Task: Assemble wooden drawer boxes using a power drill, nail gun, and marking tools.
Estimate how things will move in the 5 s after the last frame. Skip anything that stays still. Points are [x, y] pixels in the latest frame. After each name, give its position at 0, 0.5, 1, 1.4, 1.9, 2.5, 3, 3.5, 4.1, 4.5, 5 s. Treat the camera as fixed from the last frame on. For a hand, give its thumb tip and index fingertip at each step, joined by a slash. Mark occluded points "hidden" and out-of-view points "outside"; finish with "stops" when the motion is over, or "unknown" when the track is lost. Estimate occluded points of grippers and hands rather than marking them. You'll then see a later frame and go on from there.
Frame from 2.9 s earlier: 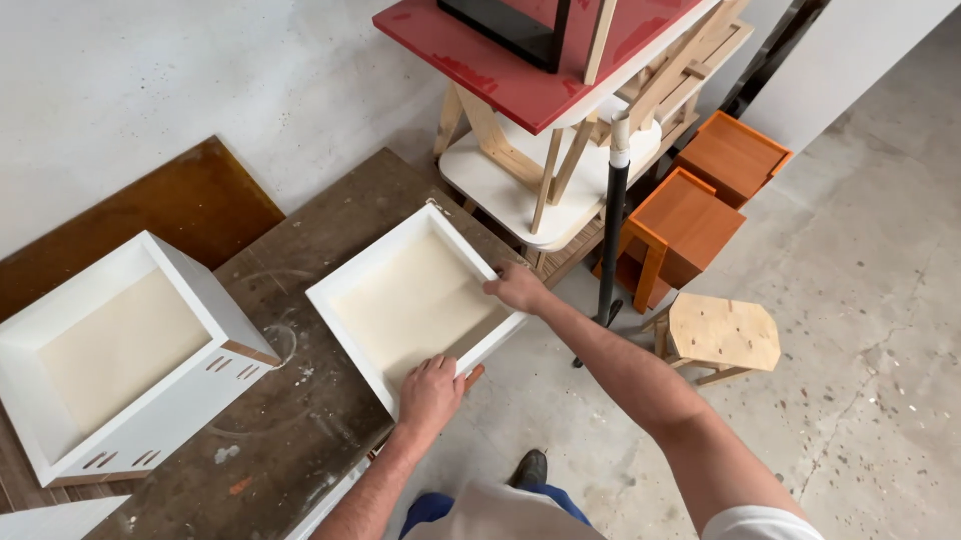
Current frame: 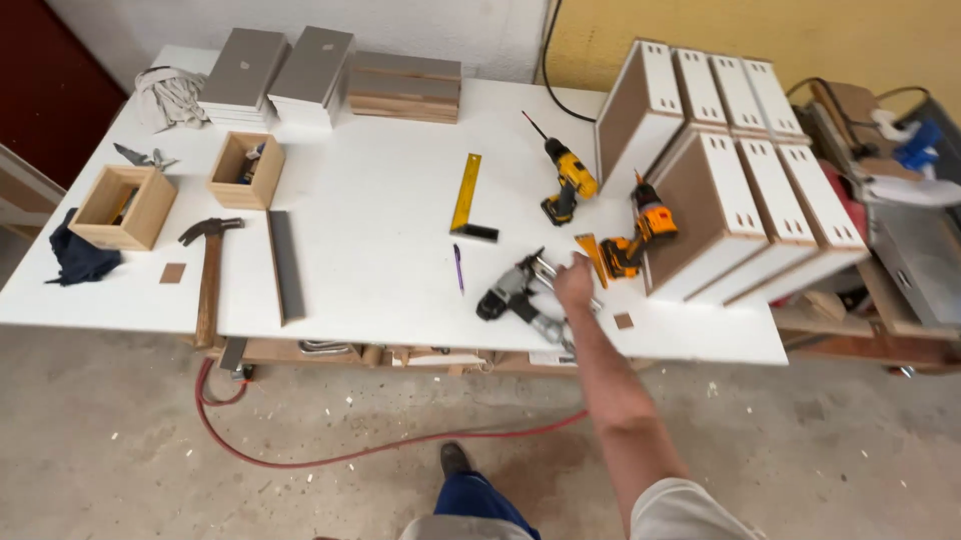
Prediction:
yellow plastic scraper: [592, 256] [481, 477] outside outside hidden hidden hidden hidden hidden hidden hidden

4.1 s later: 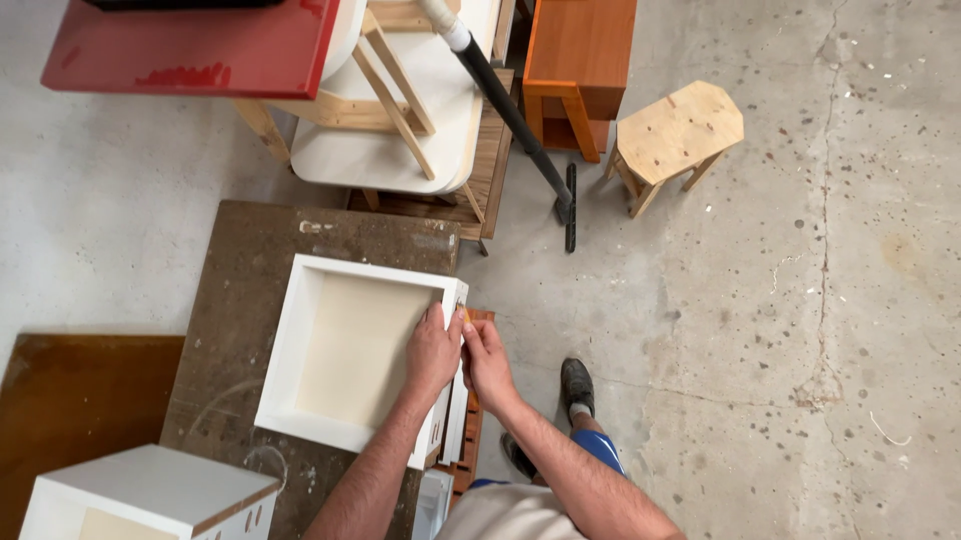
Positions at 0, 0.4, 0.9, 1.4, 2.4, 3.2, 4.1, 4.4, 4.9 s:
yellow plastic scraper: [464, 316] [463, 310] [469, 316] [465, 397] [450, 428] [453, 426] [552, 379] [502, 364] [461, 360]
white drawer box: [135, 507] [135, 507] [135, 507] [135, 507] [135, 507] [135, 507] [135, 507] [135, 507] [169, 526]
left hand: [461, 313]/[447, 324] [462, 313]/[447, 324] [455, 307]/[449, 318] [450, 478]/[420, 439] [446, 462]/[426, 439] [447, 462]/[427, 441] [431, 459]/[416, 452] outside outside
right hand: [470, 325]/[461, 330] [467, 322]/[461, 325] [477, 324]/[470, 322] [475, 405]/[480, 390] [457, 431]/[455, 418] [463, 424]/[460, 414] [557, 402]/[571, 391] [504, 375]/[518, 362] [468, 354]/[440, 351]

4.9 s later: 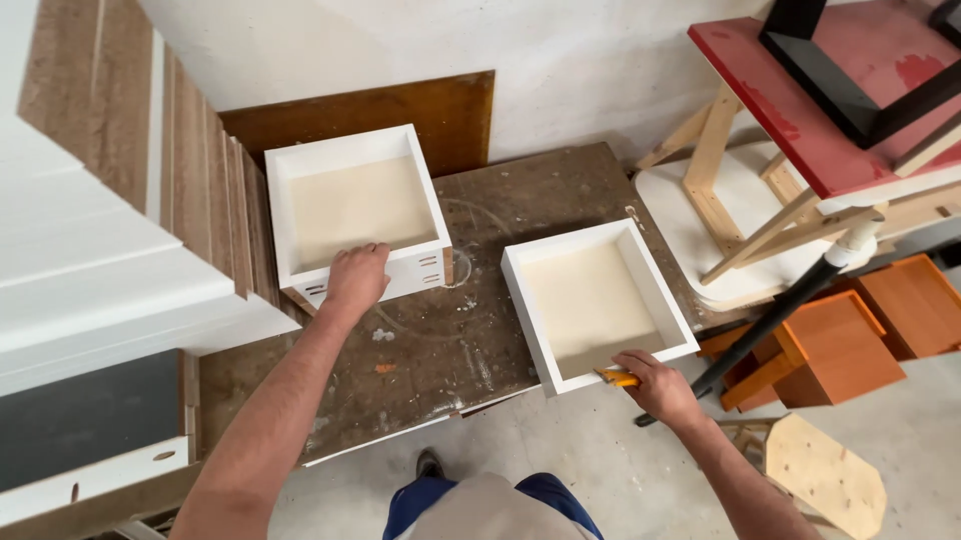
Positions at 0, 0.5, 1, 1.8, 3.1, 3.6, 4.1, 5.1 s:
yellow plastic scraper: [619, 378] [626, 382] [775, 483] [767, 459] [362, 264] [366, 272] [471, 257] [461, 274]
white drawer box: [596, 306] [611, 304] [765, 379] [747, 336] [341, 196] [346, 202] stops
white drawer box: [357, 213] [387, 193] [552, 203] [572, 259] [563, 261] stops
left hand: [386, 278]/[383, 254] [420, 275]/[414, 261] [574, 278]/[576, 263] [601, 332]/[608, 304] [310, 306]/[298, 294] [313, 305]/[304, 299] [309, 309]/[303, 305] [308, 308]/[302, 307]
right hand: [627, 382]/[617, 357] [636, 380]/[629, 363] [776, 492]/[772, 449] [783, 448]/[764, 419] [371, 272]/[364, 247] [375, 279]/[368, 253] [444, 262]/[444, 255] [441, 269]/[449, 263]

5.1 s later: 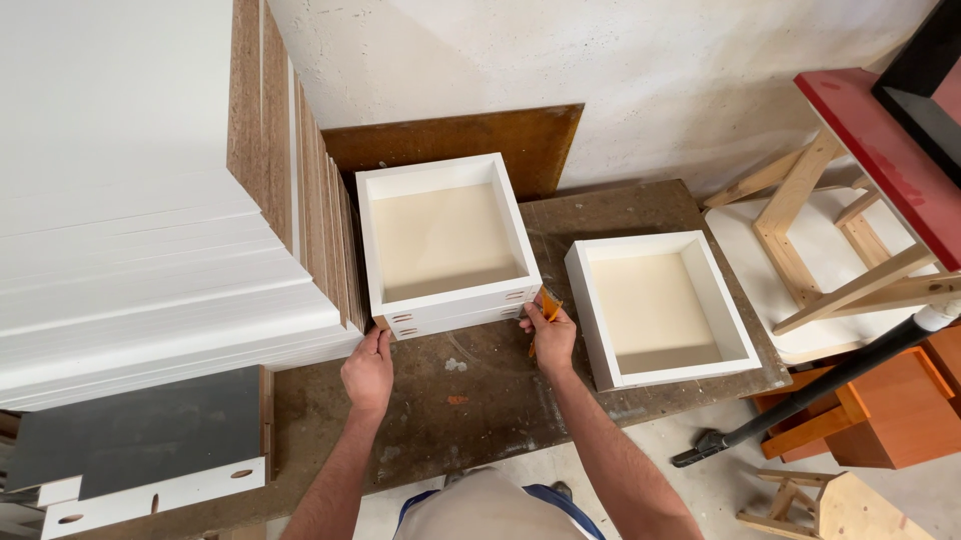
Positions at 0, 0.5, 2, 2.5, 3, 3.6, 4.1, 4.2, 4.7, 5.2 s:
yellow plastic scraper: [547, 310] [556, 311] [735, 422] [754, 419] [762, 425] [700, 435] [667, 437] [677, 434] [666, 440] [667, 437]
white drawer box: [446, 240] [446, 238] [465, 249] stops
white drawer box: [661, 309] [661, 309] [669, 339] [671, 337] [670, 339] [681, 337] stops
left hand: [389, 332]/[382, 330] [388, 336]/[380, 332] [736, 407]/[723, 400] [736, 412]/[710, 410] [735, 411]/[711, 408] [686, 413]/[673, 409] [681, 415]/[665, 411] stops
right hand: [527, 304]/[533, 297] [535, 306]/[540, 303] [723, 435]/[727, 421] [741, 428]/[741, 417] [744, 433]/[751, 429] [695, 443]/[697, 436] [673, 445]/[672, 435] [679, 444]/[677, 435] [672, 443]/[671, 436] [667, 445]/[667, 437]

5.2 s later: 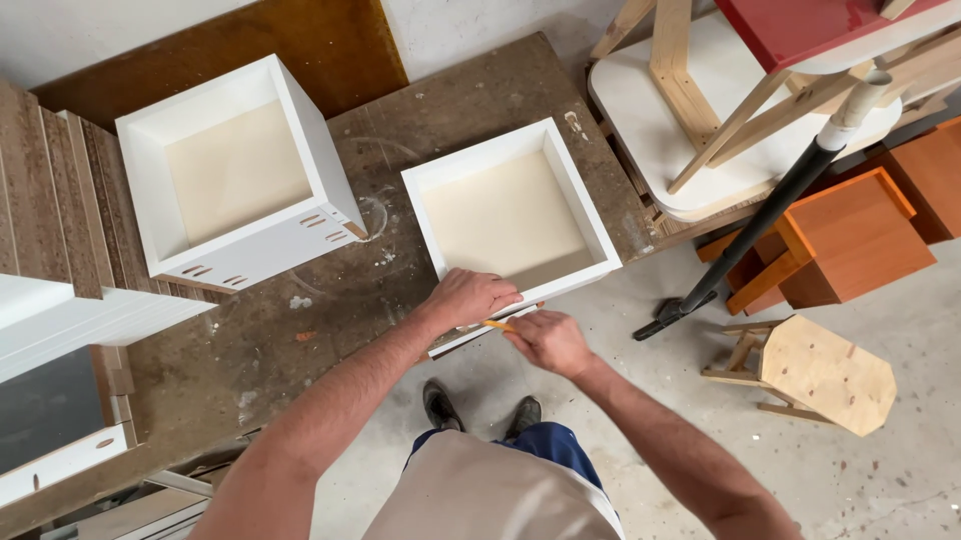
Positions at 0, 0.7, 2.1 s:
yellow plastic scraper: [499, 326] [629, 333] [611, 219]
left hand: [518, 299]/[505, 299] [493, 293]/[488, 285] [474, 311]/[452, 301]
right hand: [507, 332]/[508, 324] [624, 348]/[622, 358] [612, 259]/[614, 262]

